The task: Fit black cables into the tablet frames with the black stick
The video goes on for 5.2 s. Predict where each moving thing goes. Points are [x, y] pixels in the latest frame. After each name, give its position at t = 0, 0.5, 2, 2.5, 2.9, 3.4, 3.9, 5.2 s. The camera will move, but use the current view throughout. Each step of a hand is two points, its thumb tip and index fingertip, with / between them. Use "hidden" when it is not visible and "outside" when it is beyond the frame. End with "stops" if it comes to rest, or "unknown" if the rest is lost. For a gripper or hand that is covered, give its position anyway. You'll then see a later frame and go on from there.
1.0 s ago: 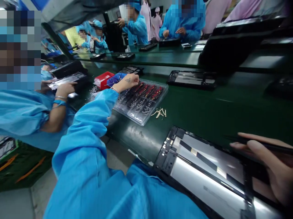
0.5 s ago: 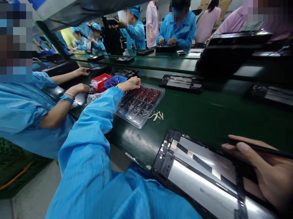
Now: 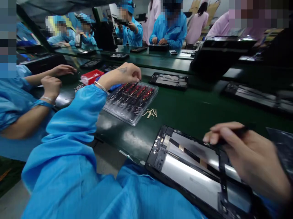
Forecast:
black stick tool: [233, 134] [218, 137] [220, 136] [212, 140] [215, 136] [216, 136] [212, 138] [243, 139]
black flex cable: [136, 82] hidden [202, 136] [204, 135] [199, 127] [199, 128] [196, 129] hidden
thin beige backing strip: hidden hidden [204, 122] [212, 124] [172, 103] [153, 110] hidden hidden
left hand: [138, 82]/[139, 82] [193, 155]/[196, 159] [202, 124]/[208, 119] [197, 126]/[194, 127] [166, 105]/[162, 107] [151, 106]/[151, 109] [212, 123]/[205, 129] [211, 128]/[206, 128]
right hand: [219, 128]/[211, 132] [208, 129]/[199, 135] [200, 132]/[196, 135] [203, 135]/[197, 138] [198, 133]/[195, 138] [195, 133]/[194, 138] [194, 134]/[189, 139] [212, 131]/[212, 135]

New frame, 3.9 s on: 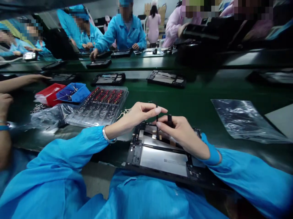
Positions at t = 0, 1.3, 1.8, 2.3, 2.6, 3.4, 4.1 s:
black stick tool: [170, 121] [184, 115] [185, 118] [187, 120] [188, 122] [173, 126] [196, 128]
black flex cable: [157, 118] hidden hidden hidden [162, 129] [157, 113] [172, 127]
left hand: [163, 109]/[164, 116] [162, 113]/[161, 115] [105, 163]/[109, 162] [113, 167]/[118, 160] [154, 138]/[149, 134] [156, 114]/[156, 114] [156, 126]/[158, 126]
right hand: [156, 122]/[155, 128] [164, 116]/[166, 119] unknown

